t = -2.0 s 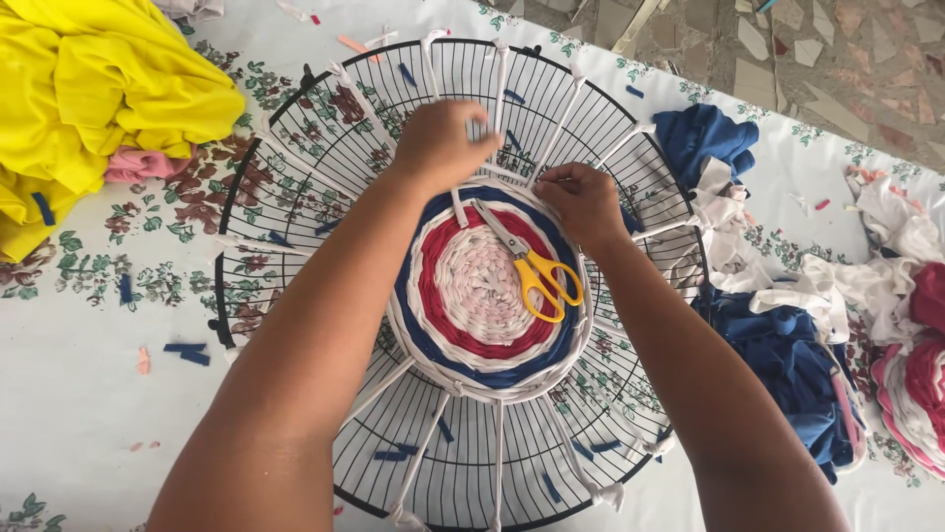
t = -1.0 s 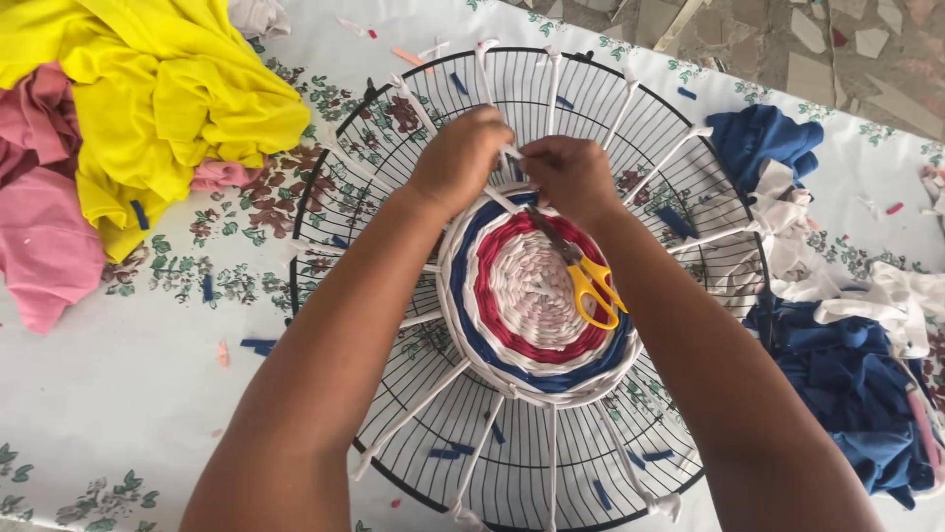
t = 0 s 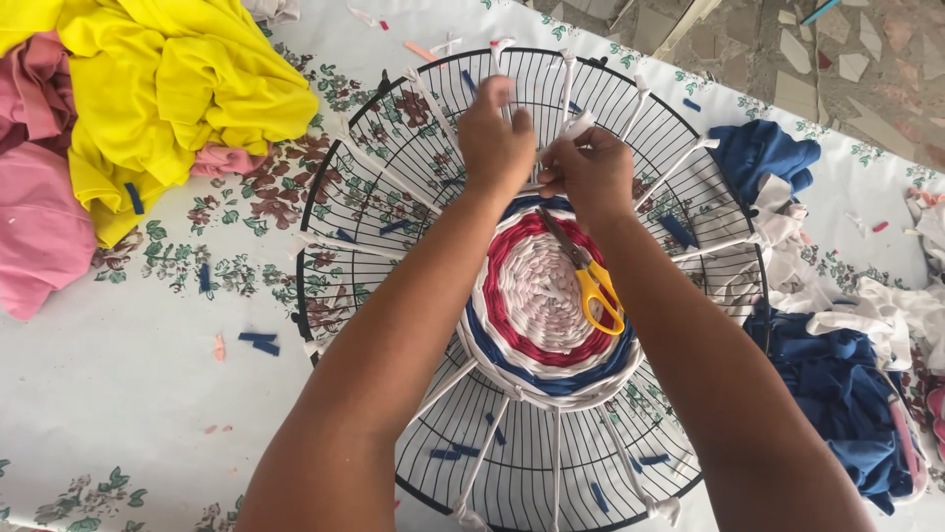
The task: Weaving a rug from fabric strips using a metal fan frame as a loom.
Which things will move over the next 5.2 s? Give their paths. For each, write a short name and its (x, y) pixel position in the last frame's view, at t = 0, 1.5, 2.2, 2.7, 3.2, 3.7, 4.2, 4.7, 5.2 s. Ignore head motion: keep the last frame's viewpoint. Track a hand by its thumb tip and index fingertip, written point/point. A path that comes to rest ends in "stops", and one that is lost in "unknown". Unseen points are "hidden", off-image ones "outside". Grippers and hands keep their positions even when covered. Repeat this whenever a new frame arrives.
white fabric strip: (569, 136) (535, 148) (535, 150) (480, 158) (481, 210) (473, 207) (454, 206) (437, 207) (446, 206)
left hand: (519, 117)/(513, 84) (513, 170)/(510, 159) (505, 162)/(499, 165) (441, 128)/(438, 120) (475, 207)/(470, 218) (463, 213)/(456, 219) (444, 215)/(435, 217) (423, 218)/(415, 218) (432, 218)/(430, 219)
right hand: (558, 144)/(558, 148) (530, 157)/(532, 151) (535, 157)/(537, 142) (536, 169)/(533, 145) (556, 173)/(558, 152) (604, 197)/(604, 187) (625, 252)/(617, 230) (604, 250)/(601, 235) (611, 259)/(608, 233)

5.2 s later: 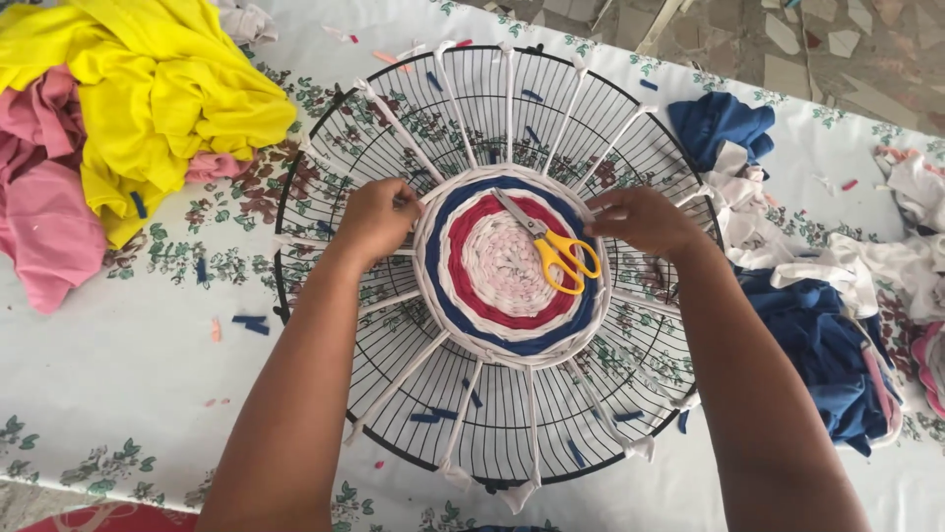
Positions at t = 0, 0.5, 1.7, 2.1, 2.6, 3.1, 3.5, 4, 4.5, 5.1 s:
white fabric strip: (428, 197) (435, 207) (428, 197) (425, 207) (436, 211) (415, 191) (417, 208) (403, 198) (407, 209) (419, 224)
left hand: (416, 209)/(415, 210) (457, 240)/(439, 207) (419, 210)/(416, 198) (407, 218)/(407, 217) (417, 217)/(420, 221) (399, 208)/(404, 189) (394, 200)/(401, 207) (381, 216)/(408, 158) (402, 223)/(416, 184) (417, 222)/(405, 187)
right hand: (592, 233)/(590, 209) (590, 248)/(578, 253) (600, 214)/(584, 243) (556, 219)/(570, 222) (468, 223)/(458, 204) (436, 192)/(430, 184) (425, 207)/(421, 196) (411, 237)/(430, 218) (413, 232)/(421, 228) (436, 224)/(403, 175)

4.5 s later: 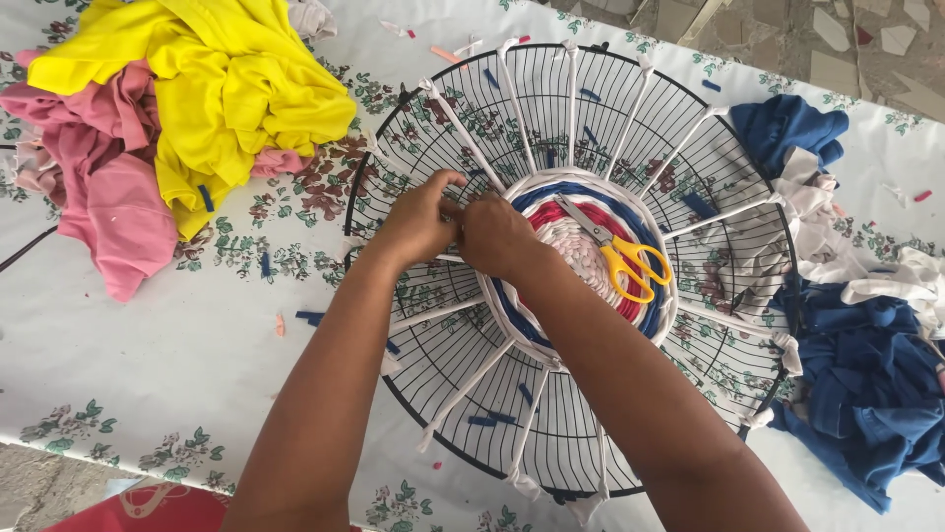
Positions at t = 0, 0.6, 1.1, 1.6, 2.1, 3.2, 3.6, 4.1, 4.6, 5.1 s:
white fabric strip: (455, 211) (469, 228) (495, 228) (491, 262) (491, 259) (500, 247) (503, 238) (497, 234) (492, 224) (490, 220)
left hand: (451, 226)/(465, 187) (466, 225)/(455, 190) (497, 241)/(499, 239) (476, 269)/(488, 253) (488, 270)/(497, 261) (496, 255)/(496, 247) (488, 249)/(499, 238) (485, 243)/(492, 225) (481, 233)/(471, 201) (483, 228)/(474, 194)
right hand: (460, 234)/(467, 231) (487, 228)/(455, 178) (511, 231)/(492, 216) (507, 277)/(494, 237) (501, 270)/(498, 257) (504, 258)/(511, 246) (500, 252)/(511, 223) (493, 247)/(508, 222) (503, 237)/(514, 219) (498, 246)/(515, 209)

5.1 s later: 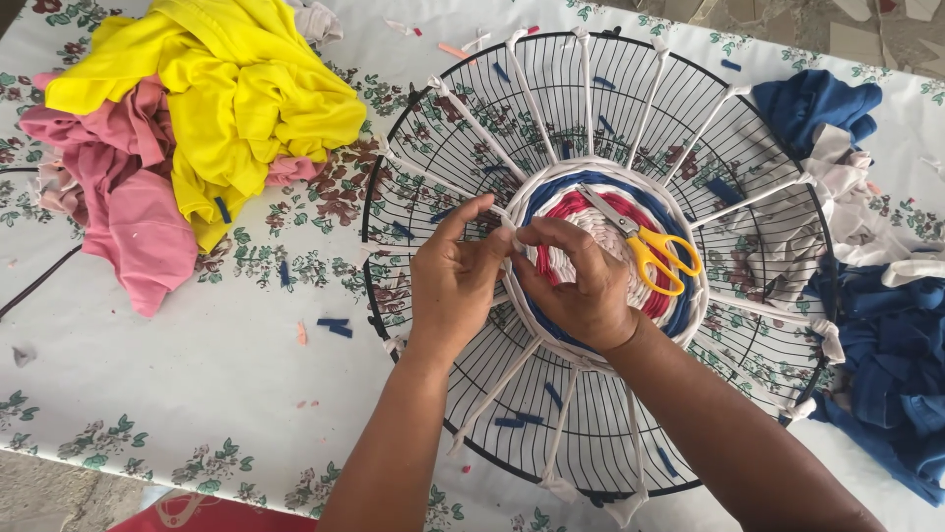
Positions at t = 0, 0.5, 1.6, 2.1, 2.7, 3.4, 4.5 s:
yellow-handled scissors: (639, 238) (639, 238) (639, 238) (639, 238) (639, 238) (639, 238) (542, 316)
white fabric strip: (509, 228) (509, 232) (533, 253) (520, 238) (516, 253) (519, 262) (507, 241)
left hand: (503, 237)/(491, 201) (506, 250)/(499, 224) (521, 251)/(529, 255) (507, 242)/(504, 220) (514, 267)/(489, 217) (514, 278)/(500, 234) (500, 251)/(481, 219)
right hand: (519, 254)/(536, 216) (530, 255)/(551, 199) (531, 266)/(534, 244) (536, 263)/(538, 253) (531, 272)/(536, 222) (561, 274)/(562, 247) (556, 331)/(531, 328)

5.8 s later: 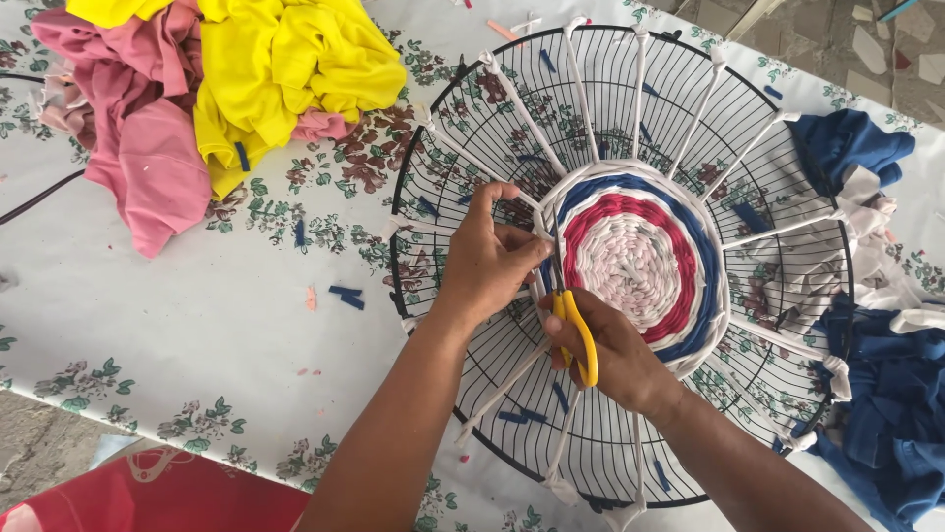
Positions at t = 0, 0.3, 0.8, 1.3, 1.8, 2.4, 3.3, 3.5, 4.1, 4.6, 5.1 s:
yellow-handled scissors: (564, 303) (560, 295) (560, 295) (563, 292) (562, 291) (562, 291) (635, 268) (637, 263) (649, 260) stops
white fabric strip: (542, 232) (542, 229) (541, 229) (548, 231) (547, 229) (549, 232) (533, 228) (541, 232) (550, 233) (555, 237) (551, 255)
left hand: (542, 248)/(515, 195) (538, 244)/(511, 197) (535, 241)/(512, 207) (541, 245)/(520, 208) (541, 242)/(527, 209) (544, 242)/(546, 232) (522, 227)/(511, 208) (532, 239)/(521, 209) (551, 253)/(528, 194) (554, 252)/(556, 246) (550, 244)/(549, 246)
right hand: (550, 317)/(539, 310) (545, 312)/(535, 302) (547, 312)/(536, 312) (546, 308)/(539, 306) (544, 310)/(541, 307) (541, 311)/(540, 305) (641, 310)/(660, 254) (645, 301)/(657, 260) (570, 246)/(561, 242) (571, 246)/(569, 246) (570, 260)/(560, 254)

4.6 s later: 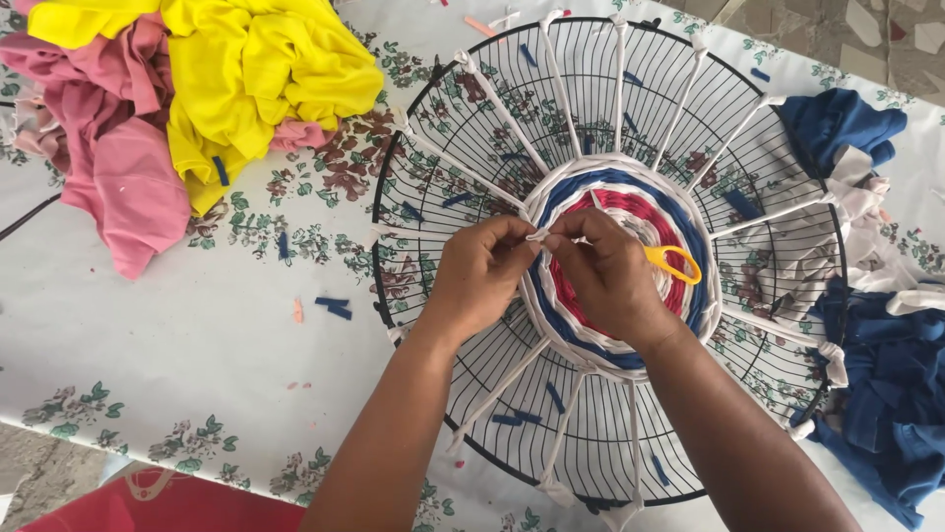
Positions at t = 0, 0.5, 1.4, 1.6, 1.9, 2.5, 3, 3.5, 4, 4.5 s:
yellow-handled scissors: (632, 253) (632, 253) (626, 265) (615, 280) (586, 299) (580, 312) (573, 304) (568, 300) (583, 310) (625, 303)
left hand: (536, 250)/(538, 243) (530, 242)/(530, 243) (536, 269)/(538, 230) (536, 263)/(536, 222) (526, 258)/(528, 217) (527, 254)/(514, 194) (537, 265)/(501, 170) (539, 268)/(492, 163) (532, 266)/(490, 171) (528, 285)/(538, 221)
right hand: (552, 243)/(550, 243) (551, 257)/(541, 252) (633, 305)/(641, 259) (636, 326)/(617, 274) (598, 346)/(575, 313) (609, 325)/(578, 322) (589, 331)/(563, 315) (576, 325)/(555, 305) (588, 341)/(568, 316) (647, 336)/(632, 300)

